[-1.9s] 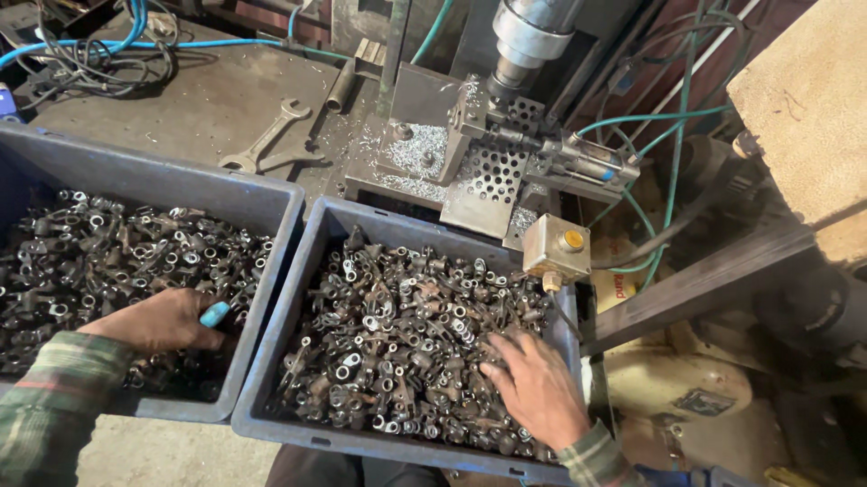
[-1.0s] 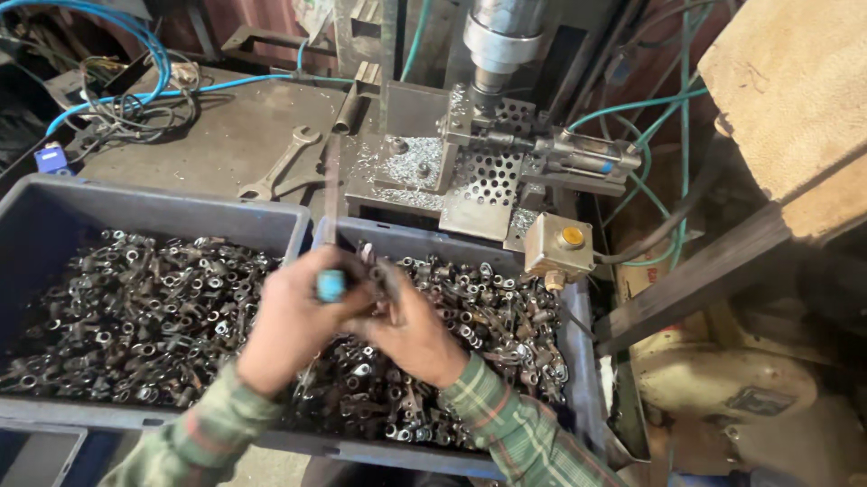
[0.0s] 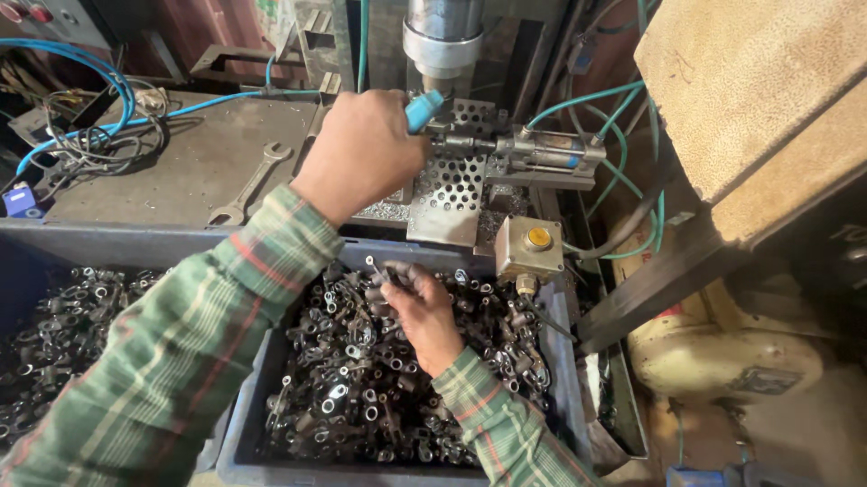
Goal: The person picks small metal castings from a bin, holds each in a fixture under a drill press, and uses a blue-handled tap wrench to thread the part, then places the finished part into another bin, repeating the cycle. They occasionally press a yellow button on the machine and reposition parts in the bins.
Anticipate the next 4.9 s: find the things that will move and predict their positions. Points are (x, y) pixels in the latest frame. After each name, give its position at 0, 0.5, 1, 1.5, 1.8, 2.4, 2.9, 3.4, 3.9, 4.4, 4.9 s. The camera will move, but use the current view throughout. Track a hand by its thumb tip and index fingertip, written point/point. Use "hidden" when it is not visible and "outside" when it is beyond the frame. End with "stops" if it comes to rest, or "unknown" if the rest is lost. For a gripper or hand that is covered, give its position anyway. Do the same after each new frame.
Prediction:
blue-handled screwdriver-like tool: (421, 112) (395, 111) (178, 231) (228, 342) (230, 345) (230, 346) (225, 337) (150, 286) (350, 262) (378, 284) (383, 288)
small dark metal casting: (458, 141) (423, 143) hidden hidden hidden hidden hidden hidden hidden hidden hidden
small dark metal casting: (386, 276) (395, 267) (449, 238) (462, 143) (460, 130) (463, 137) stops
small dark metal casting: hidden hidden hidden hidden hidden hidden hidden (199, 277) (419, 264) (454, 288) (432, 287)
left hand: (413, 135)/(397, 133) (411, 139)/(393, 141) (218, 237)/(219, 216) (221, 354)/(238, 321) (221, 357)/(241, 325) (221, 354)/(234, 329) (231, 348)/(231, 325) (213, 280)/(191, 282) (399, 267)/(385, 258) (411, 297)/(388, 244) (411, 302)/(391, 244)
right hand: (385, 286)/(381, 268) (391, 283)/(390, 264) (445, 235)/(443, 223) (470, 139)/(478, 131) (465, 131)/(468, 130) (524, 240)/(542, 225) (534, 232)/(557, 216) (483, 252)/(495, 232) (427, 284)/(417, 266) (472, 266)/(448, 265) (440, 285)/(429, 272)

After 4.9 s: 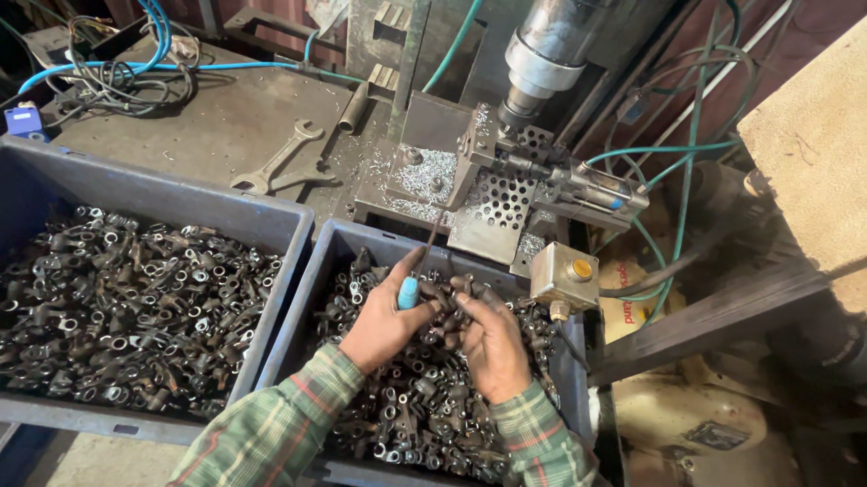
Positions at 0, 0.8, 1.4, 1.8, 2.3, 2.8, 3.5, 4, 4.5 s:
blue-handled screwdriver-like tool: (409, 289) (412, 292) (397, 269) (465, 163) (524, 134) (522, 130) (510, 120) (338, 198) (215, 335)
small dark metal casting: (458, 298) (457, 286) (454, 292) (434, 304) (441, 297) (452, 285) (458, 283) (475, 274) (501, 202)
left hand: (436, 309)/(422, 248) (436, 310)/(434, 259) (422, 276)/(424, 252) (474, 177)/(455, 171) (503, 153)/(495, 143) (507, 150)/(495, 137) (499, 144)/(491, 132) (362, 213)/(357, 196) (193, 336)/(209, 315)
right hand: (467, 297)/(455, 282) (460, 304)/(458, 277) (450, 305)/(449, 287) (434, 314)/(431, 291) (439, 311)/(437, 286) (453, 303)/(454, 279) (456, 299)/(459, 279) (475, 292)/(475, 270) (507, 212)/(509, 199)

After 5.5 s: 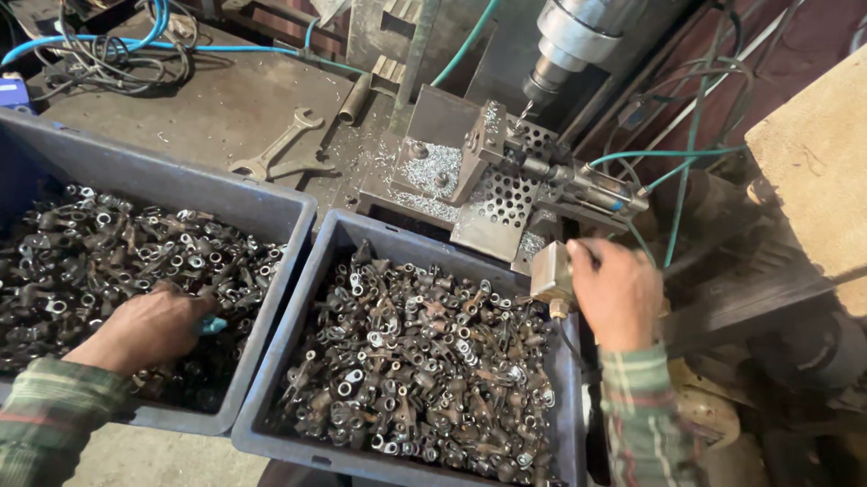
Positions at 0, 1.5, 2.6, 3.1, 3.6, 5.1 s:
blue-handled screwdriver-like tool: (210, 325) (296, 237) (364, 244) (364, 244) (362, 243) (521, 141)
left hand: (186, 325)/(203, 310) (333, 242)/(324, 232) (396, 252)/(388, 253) (394, 252)/(387, 252) (394, 252)/(386, 253) (499, 151)/(506, 118)
right hand: (569, 244)/(579, 245) (396, 307)/(411, 261) (394, 327)/(401, 304) (396, 324)/(405, 303) (394, 325)/(405, 304) (387, 322)/(388, 299)

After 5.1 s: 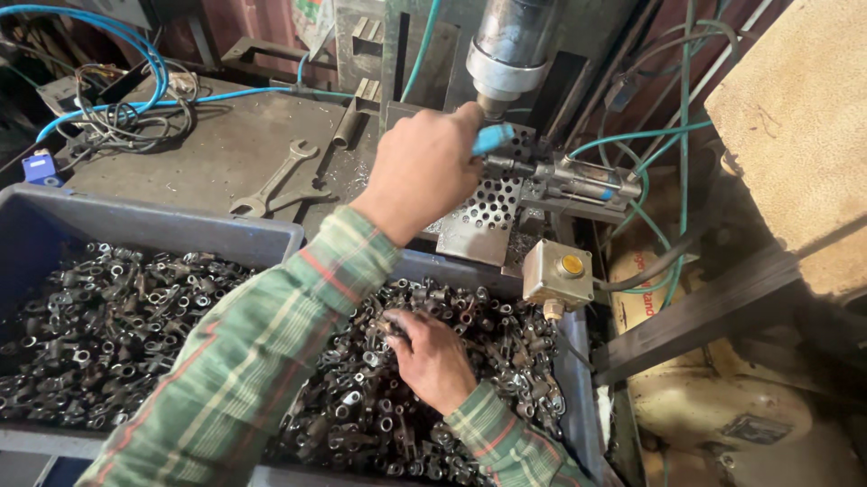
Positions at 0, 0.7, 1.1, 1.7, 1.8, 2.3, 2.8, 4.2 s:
blue-handled screwdriver-like tool: (489, 141) (500, 142) (428, 131) (207, 294) (213, 305) (250, 330) (255, 328) (240, 301)
small dark metal casting: (499, 162) (499, 162) (451, 159) hidden hidden hidden hidden hidden
small dark metal casting: (393, 329) (395, 322) (401, 318) (434, 273) (455, 265) (491, 163) stops
left hand: (468, 155)/(470, 121) (477, 154)/(479, 127) (450, 152)/(436, 124) (220, 295)/(214, 275) (225, 316)/(225, 292) (235, 342)/(244, 330) (238, 340)/(261, 312) (250, 315)/(245, 285)
right hand: (390, 339)/(389, 316) (402, 334)/(397, 308) (402, 327)/(401, 297) (445, 280)/(441, 267) (475, 260)/(466, 247) (509, 154)/(509, 149) (518, 196)/(527, 198) (409, 311)/(423, 285)

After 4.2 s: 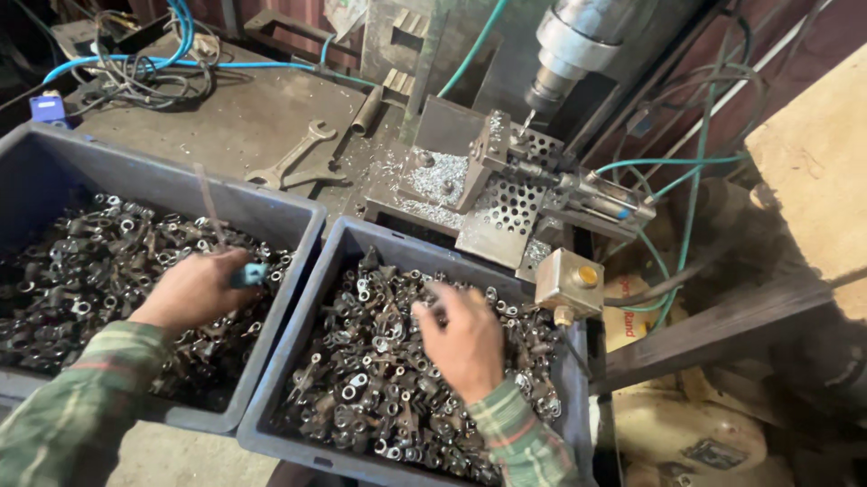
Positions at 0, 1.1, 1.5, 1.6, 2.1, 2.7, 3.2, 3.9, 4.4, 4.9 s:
blue-handled screwdriver-like tool: (247, 273) (406, 276) (404, 272) (402, 268) (397, 261) (388, 254) (368, 230) (490, 141) (520, 121) (517, 120)
small dark metal casting: hidden (440, 292) (442, 290) (445, 289) (446, 306) (445, 294) (447, 282) (454, 285) (455, 279) (458, 277)
left hand: (255, 288)/(252, 258) (419, 307)/(425, 281) (422, 302)/(428, 281) (422, 297)/(427, 278) (417, 279)/(403, 221) (396, 277)/(356, 196) (384, 247)/(331, 171) (502, 168)/(482, 173) (518, 148)/(488, 149) (519, 150)/(486, 153)
right hand: (420, 303)/(435, 279) (426, 311)/(440, 264) (434, 310)/(443, 286) (435, 307)/(444, 287) (436, 307)/(435, 291) (461, 293)/(444, 284) (454, 293)/(444, 281) (470, 290)/(455, 287) (466, 292)/(452, 278) (467, 289)/(459, 278)

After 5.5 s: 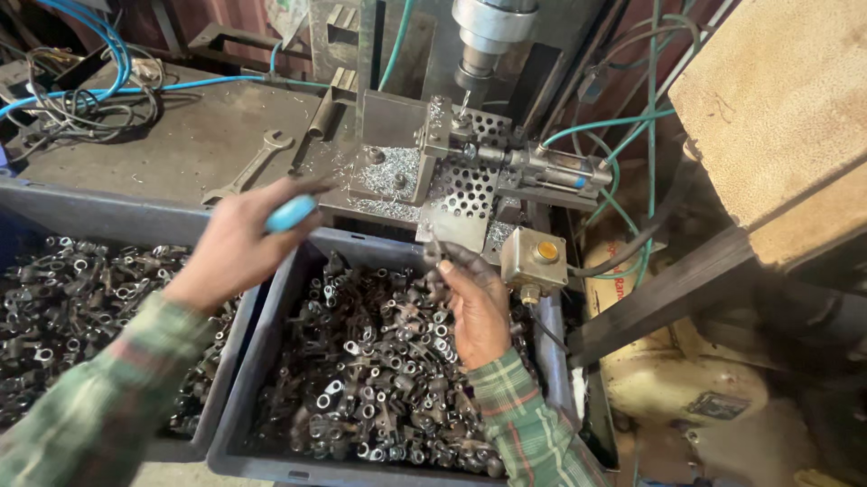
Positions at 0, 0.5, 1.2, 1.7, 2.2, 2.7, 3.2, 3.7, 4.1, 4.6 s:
blue-handled screwdriver-like tool: (293, 212) (190, 289) (197, 294) (199, 296) (216, 333) (212, 335) (211, 335) (211, 339) (218, 342) (209, 327)
small dark metal casting: (438, 257) (492, 155) (490, 164) (469, 151) stops
left hand: (314, 220)/(322, 187) (189, 308)/(184, 282) (193, 309)/(192, 289) (196, 310)/(197, 289) (196, 342)/(210, 327) (191, 353)/(206, 331) (189, 351)/(205, 329) (214, 360)/(217, 330) (225, 368)/(222, 335) (215, 355)/(216, 326)
right hand: (445, 267)/(442, 249) (497, 157)/(498, 145) (510, 157)/(505, 150) (484, 149)/(488, 145) (495, 199)/(506, 197) (516, 241)/(543, 239) (465, 256)/(483, 243) (386, 318)/(395, 297) stops

